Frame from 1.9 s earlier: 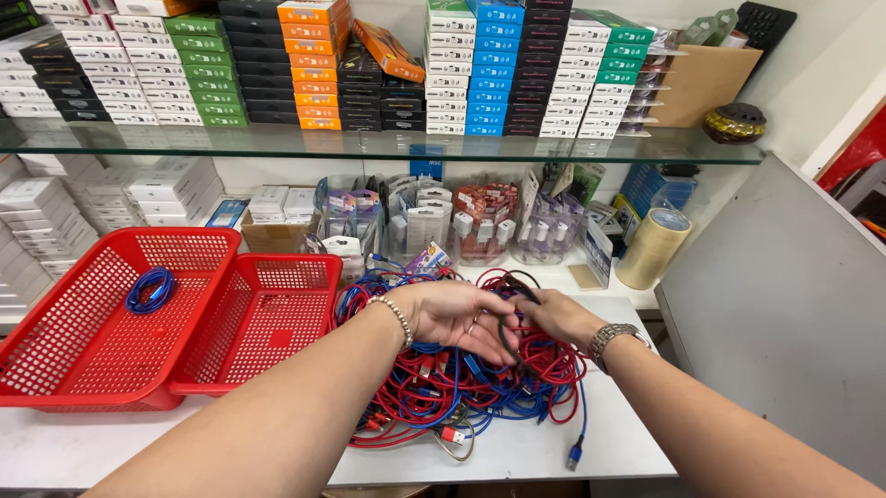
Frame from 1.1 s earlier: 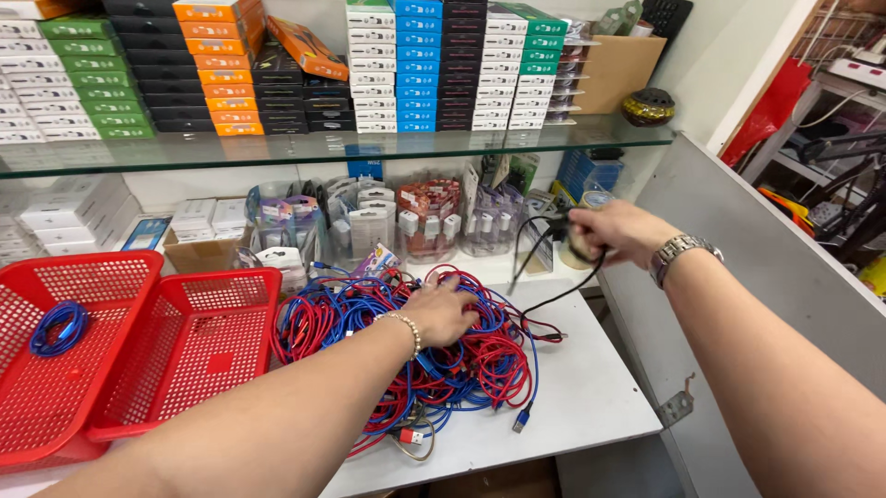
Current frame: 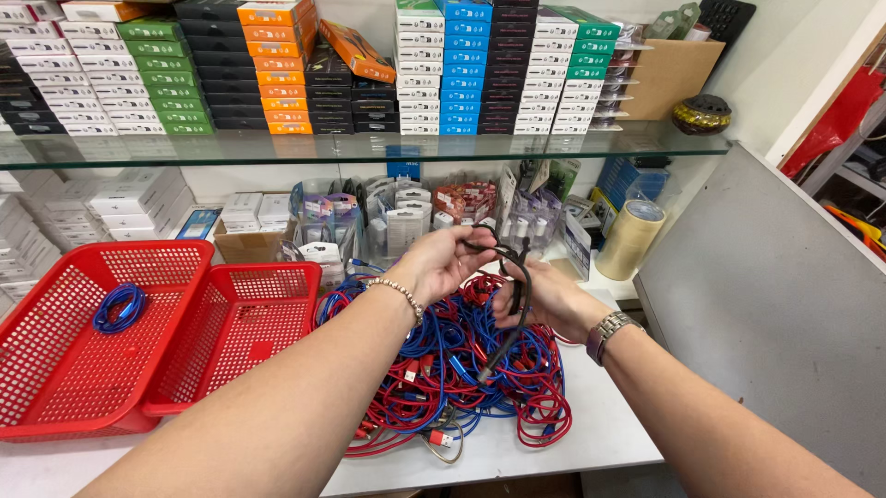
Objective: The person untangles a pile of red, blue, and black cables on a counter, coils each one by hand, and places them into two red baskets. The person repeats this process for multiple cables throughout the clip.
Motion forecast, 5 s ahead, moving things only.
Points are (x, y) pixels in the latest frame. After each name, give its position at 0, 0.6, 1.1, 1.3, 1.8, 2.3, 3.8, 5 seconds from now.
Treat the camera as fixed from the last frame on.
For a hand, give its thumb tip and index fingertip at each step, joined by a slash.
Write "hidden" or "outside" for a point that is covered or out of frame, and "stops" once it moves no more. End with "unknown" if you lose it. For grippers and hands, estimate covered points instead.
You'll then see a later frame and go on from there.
black charging cable: (515, 277) (478, 231) (457, 237) (466, 260) (459, 273) (417, 316) (411, 264) (520, 290)
left hand: (468, 229)/(484, 235) (429, 263)/(414, 291) (394, 217)/(412, 231) (426, 278)/(425, 254) (435, 253)/(442, 268) (422, 247)/(440, 262) (425, 224)/(445, 232) (526, 299)/(530, 305)
right hand: (513, 255)/(503, 269) (499, 218)/(490, 242) (483, 250)/(478, 267) (480, 268)/(475, 289) (487, 255)/(474, 272) (493, 305)/(495, 260) (452, 321)/(435, 347) (527, 213)/(529, 226)

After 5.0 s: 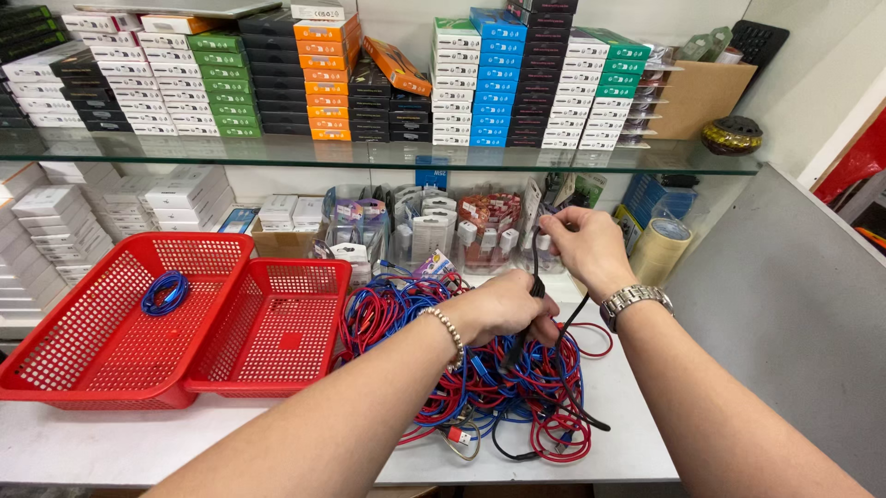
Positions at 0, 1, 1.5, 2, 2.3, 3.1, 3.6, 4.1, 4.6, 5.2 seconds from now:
black charging cable: (540, 293) (488, 237) (486, 247) (534, 270) (502, 241) (491, 277) (442, 228) (496, 278) (471, 244) (493, 287)
left hand: (545, 303)/(549, 308) (480, 195)/(493, 198) (487, 202)/(498, 213) (507, 282)/(489, 311) (495, 197)/(506, 216) (500, 251)/(518, 289) (455, 242)/(450, 246) (500, 246)/(513, 268) (474, 253)/(465, 252) (498, 260)/(501, 272)
right hand: (549, 220)/(551, 232) (523, 295)/(511, 307) (473, 326)/(475, 362) (581, 231)/(566, 227) (565, 258)/(553, 247) (572, 239)/(556, 245) (481, 346)/(459, 360) (561, 275)/(544, 278) (464, 306)/(465, 325) (513, 267)/(496, 258)

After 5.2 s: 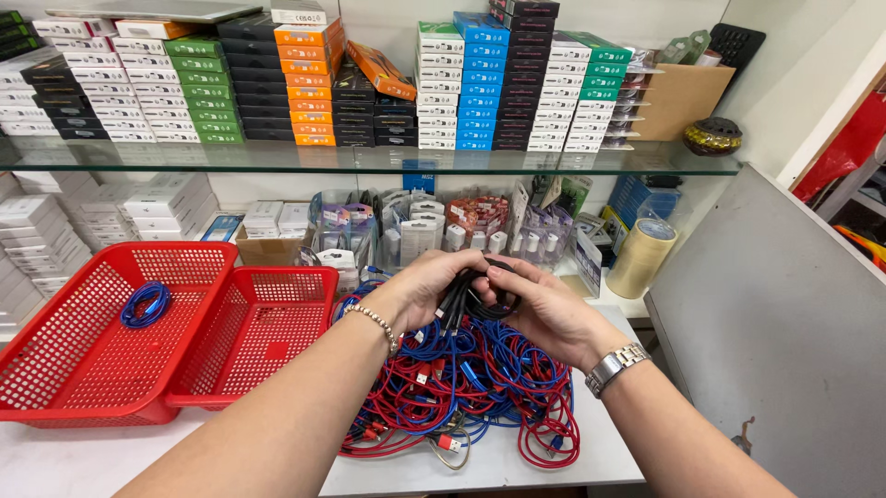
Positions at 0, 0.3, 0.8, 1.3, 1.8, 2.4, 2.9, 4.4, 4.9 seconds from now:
black charging cable: (478, 290) (487, 294) (484, 302) (468, 305) (371, 283) (167, 274) (140, 312) (111, 354) (111, 354)
left hand: (483, 264)/(486, 275) (480, 275)/(489, 284) (489, 272)/(482, 284) (473, 297)/(469, 290) (372, 275)/(358, 259) (161, 269)/(171, 277) (118, 328)/(121, 325) (242, 257)/(246, 259) (370, 266)/(368, 267)
right hand: (497, 270)/(480, 261) (505, 262)/(485, 259) (499, 278)/(481, 276) (478, 305)/(475, 296) (382, 289)/(382, 282) (196, 270)/(184, 270) (169, 306)/(156, 308) (251, 263)/(253, 268) (393, 282)/(400, 290)

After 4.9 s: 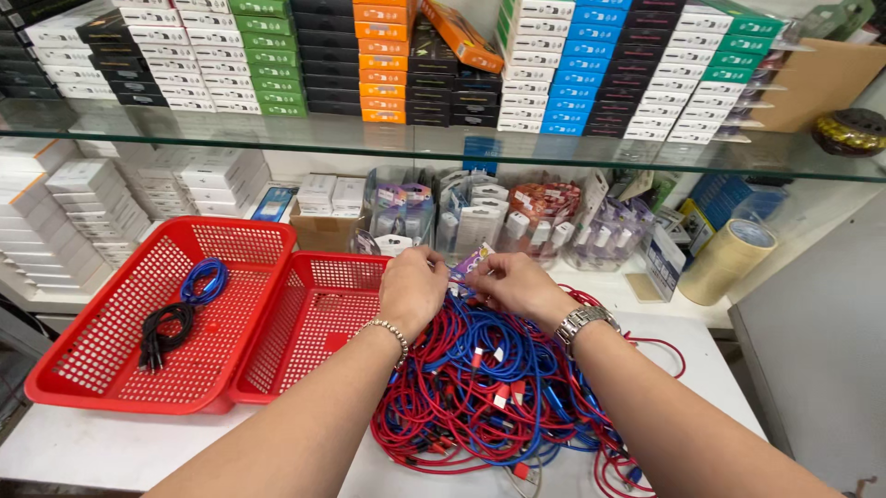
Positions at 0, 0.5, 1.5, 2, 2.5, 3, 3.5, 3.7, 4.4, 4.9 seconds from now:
blue charging cable: (473, 321) (504, 302) (542, 245) (561, 260) (522, 279) (559, 262) (539, 242) (520, 249) (607, 241) (558, 285)
left hand: (443, 263)/(439, 263) (471, 291)/(470, 294) (574, 226)/(562, 237) (560, 255)/(553, 222) (510, 193)/(532, 194) (594, 310)/(567, 303) (553, 167)/(575, 179) (508, 200)/(530, 214) (538, 229)/(547, 255) (553, 243)/(562, 273)
right hand: (467, 282)/(473, 291) (534, 289)/(540, 286) (603, 253)/(581, 253) (582, 242)/(562, 256) (562, 306)/(548, 311) (585, 218)/(563, 239) (564, 307)/(536, 309) (607, 261)/(598, 272) (743, 217)/(734, 233) (590, 304)/(572, 305)

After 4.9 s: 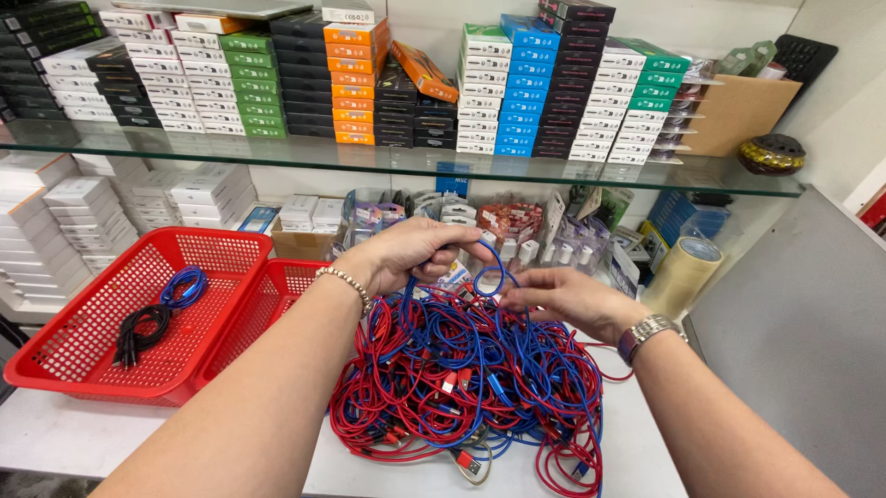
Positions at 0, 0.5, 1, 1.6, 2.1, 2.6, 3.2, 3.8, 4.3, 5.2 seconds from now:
blue charging cable: (487, 274) (500, 290) (514, 244) (513, 267) (527, 284) (533, 278) (530, 221) (483, 251) (485, 243) (512, 229)
left hand: (475, 233)/(485, 260) (507, 279)/(495, 281) (472, 216)/(471, 230) (515, 271)/(498, 273) (525, 292)/(507, 282) (542, 312)/(525, 308) (502, 232)/(497, 248) (522, 227)/(518, 247) (496, 201)/(512, 216) (451, 228)/(455, 238)
right hand: (517, 293)/(506, 297) (519, 278)/(507, 289) (556, 287)/(543, 297) (528, 283)/(528, 263) (547, 317)/(531, 301) (559, 293)/(548, 304) (596, 258)/(590, 284) (481, 318)/(478, 306) (552, 252)/(545, 250) (734, 235)/(714, 249)

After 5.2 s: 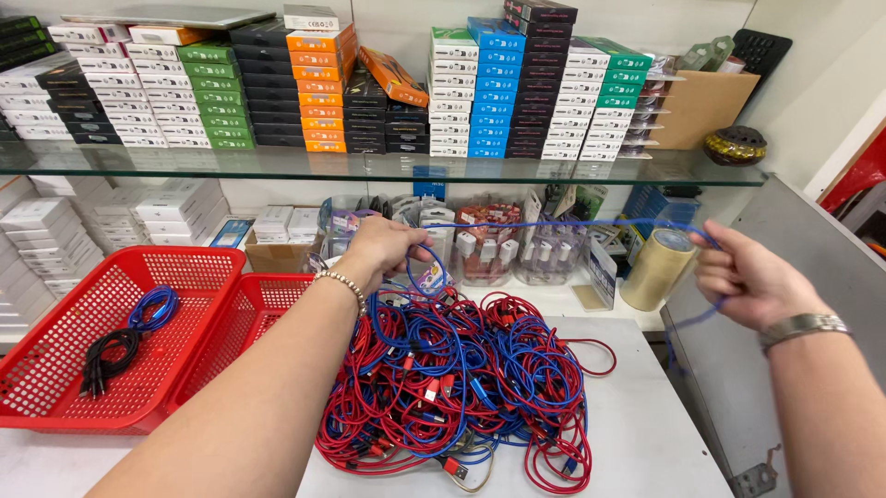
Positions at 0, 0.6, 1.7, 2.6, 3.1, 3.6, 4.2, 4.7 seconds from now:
blue charging cable: (485, 232) (497, 274) (490, 249) (438, 249) (459, 269) (377, 249) (290, 256) (254, 230)
left hand: (423, 235)/(428, 245) (491, 262)/(487, 275) (478, 256)/(466, 275) (441, 208)/(450, 213) (436, 254)/(441, 256) (351, 244)/(344, 266) (261, 229)/(259, 241) (214, 213)/(208, 216)
right hand: (697, 227)/(679, 242) (519, 274)/(505, 282) (541, 258)/(526, 268) (471, 331)/(454, 358) (512, 261)/(489, 278) (443, 223)/(414, 216) (415, 313)/(424, 313) (477, 248)/(454, 241)

